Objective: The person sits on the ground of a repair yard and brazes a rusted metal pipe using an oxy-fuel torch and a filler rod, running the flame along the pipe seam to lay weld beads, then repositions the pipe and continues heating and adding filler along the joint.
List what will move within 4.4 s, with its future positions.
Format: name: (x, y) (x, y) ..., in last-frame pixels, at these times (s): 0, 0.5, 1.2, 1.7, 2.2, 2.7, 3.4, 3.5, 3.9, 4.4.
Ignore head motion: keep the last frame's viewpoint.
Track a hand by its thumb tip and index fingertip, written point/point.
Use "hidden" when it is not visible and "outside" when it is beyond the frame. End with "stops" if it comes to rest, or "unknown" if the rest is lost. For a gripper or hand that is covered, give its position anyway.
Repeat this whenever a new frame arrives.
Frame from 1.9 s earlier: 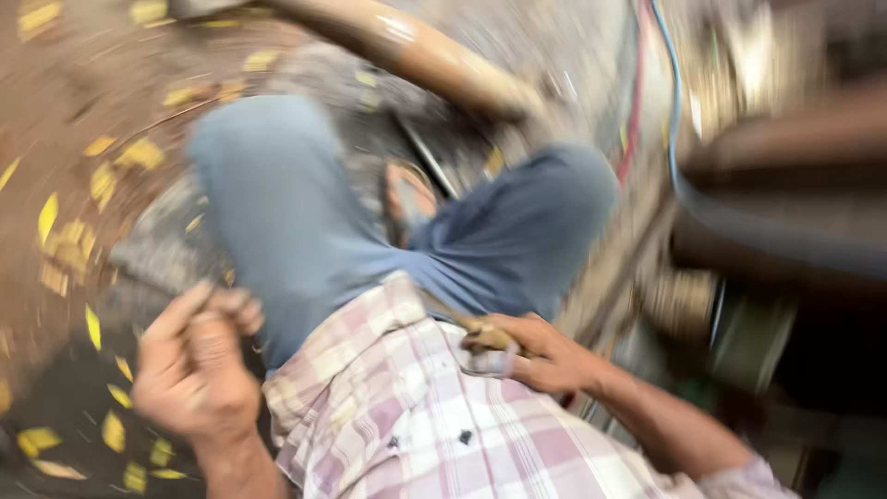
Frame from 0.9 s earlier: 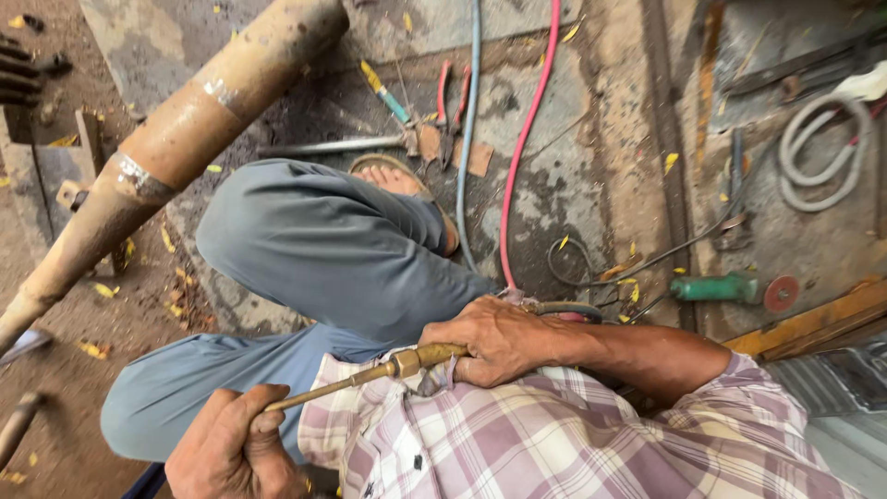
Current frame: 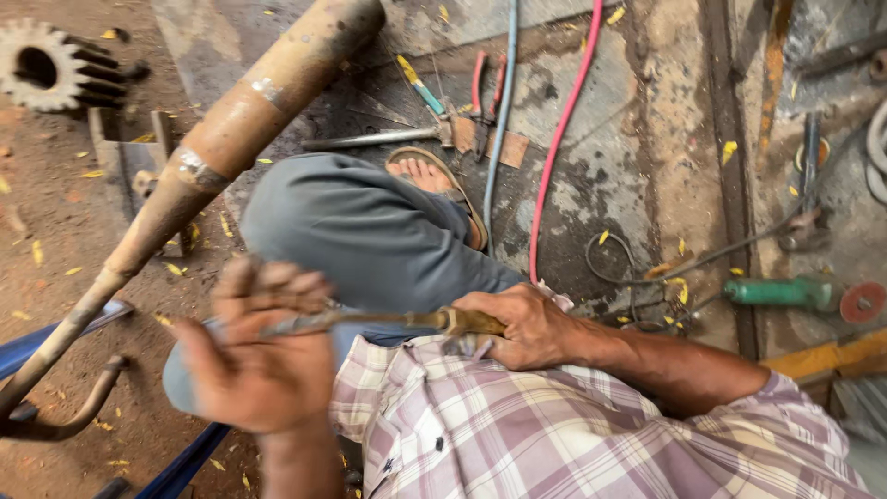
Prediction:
brass oxy-fuel torch: (455, 322) (407, 281) (429, 218) (436, 292) (433, 313) (457, 279) (562, 304) (570, 314) (603, 276) outside
left hand: (186, 330)/(250, 271) (373, 238)/(414, 297) (378, 175)/(415, 222) (334, 316)/(332, 293) (340, 340)/(326, 336) (298, 300)/(304, 287) (378, 95)/(381, 91) (401, 77)/(401, 77) (388, 64)/(377, 59) (389, 110)/(378, 94)
right hand: (469, 344)/(460, 318) (453, 323)/(446, 311) (453, 252)/(447, 210) (481, 297)/(467, 283) (479, 324)/(460, 310) (480, 303)/(497, 293) (543, 324)/(540, 307) (551, 324)/(548, 308) (577, 221)/(582, 221) (651, 29)/(658, 45)

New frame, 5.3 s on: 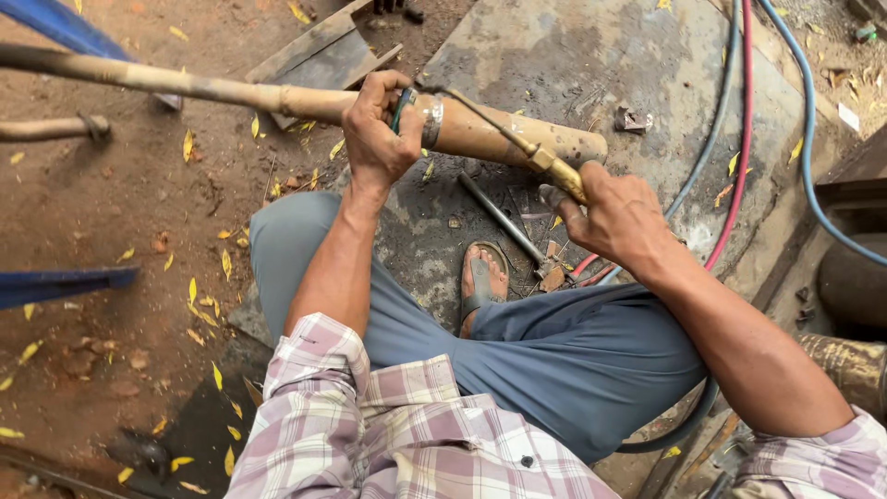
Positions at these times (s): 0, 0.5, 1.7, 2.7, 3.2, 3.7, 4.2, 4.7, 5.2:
brass oxy-fuel torch: (542, 158) (540, 160) (697, 196) (721, 143) (729, 133) (718, 135) (572, 120) (582, 114) (598, 113)
thin filler rod: (598, 202) (598, 202) (598, 202) (598, 202) (532, 192) (457, 181) (371, 169) (374, 161) (410, 173)
left hand: (409, 100)/(406, 81) (413, 102)/(408, 84) (486, 241)/(500, 227) (571, 226)/(565, 222) (599, 252)/(592, 247) (530, 187)/(526, 185) (371, 150)/(369, 141) (393, 155)/(400, 140) (416, 159)/(426, 144)
right hand: (554, 199)/(588, 192) (554, 199)/(590, 194) (687, 208)/(693, 195) (689, 166)/(708, 173) (698, 180)/(711, 173) (680, 182)/(681, 174) (571, 168)/(578, 162) (572, 162)/(585, 165) (583, 162)/(598, 168)

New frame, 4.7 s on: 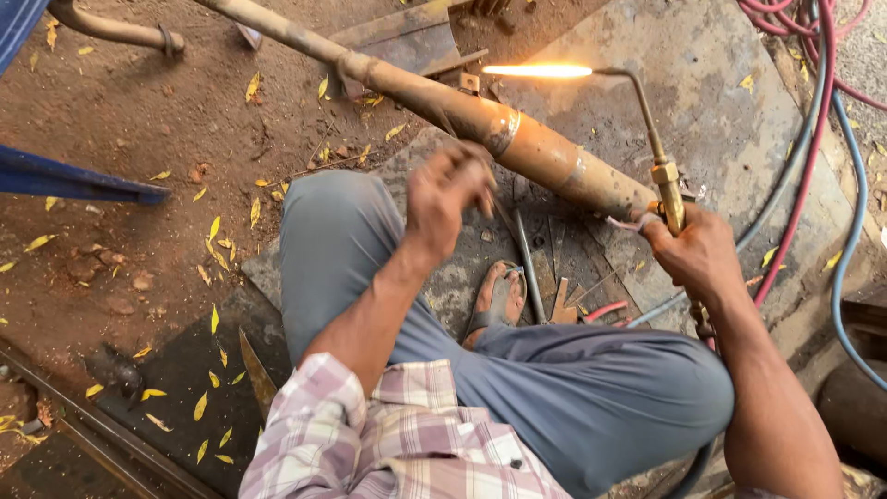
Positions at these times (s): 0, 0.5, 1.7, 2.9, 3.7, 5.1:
brass oxy-fuel torch: (665, 173) (682, 176) (610, 155) (652, 147) (604, 198) (596, 195)
thin filler rod: (468, 164) (490, 182) (541, 228) (470, 142) (357, 183) (361, 169)
left hand: (480, 161)/(489, 148) (495, 170)/(506, 158) (556, 221)/(569, 210) (477, 149)/(474, 143) (450, 156)/(438, 159) (428, 135)/(419, 140)
right hand: (642, 216)/(651, 223) (653, 220)/(663, 229) (612, 197)/(624, 192) (639, 192)/(645, 183) (607, 249)/(630, 251) (596, 236)/(608, 207)

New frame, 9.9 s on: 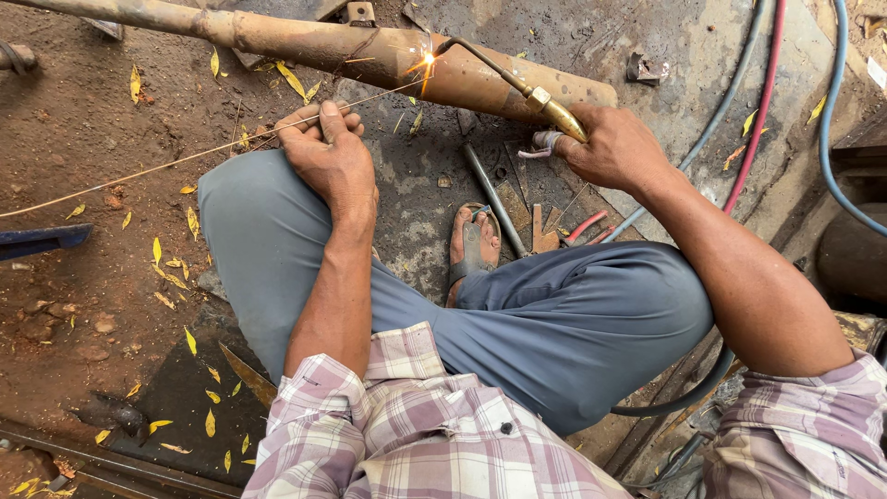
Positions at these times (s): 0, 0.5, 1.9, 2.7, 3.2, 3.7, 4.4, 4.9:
thin filler rod: (229, 146) (229, 145) (229, 137) (230, 132) (231, 132) (231, 130) (233, 131) (241, 131)
left hand: (320, 78)/(308, 85) (322, 78)/(309, 83) (325, 68)/(311, 75) (328, 64)/(316, 73) stops
right hand: (544, 140)/(545, 110) (552, 143)/(547, 110) (546, 138)/(562, 123) (549, 137)/(560, 121) (545, 138)/(559, 122) (547, 138)/(557, 118) (551, 139)/(564, 122) (551, 136)/(556, 115)

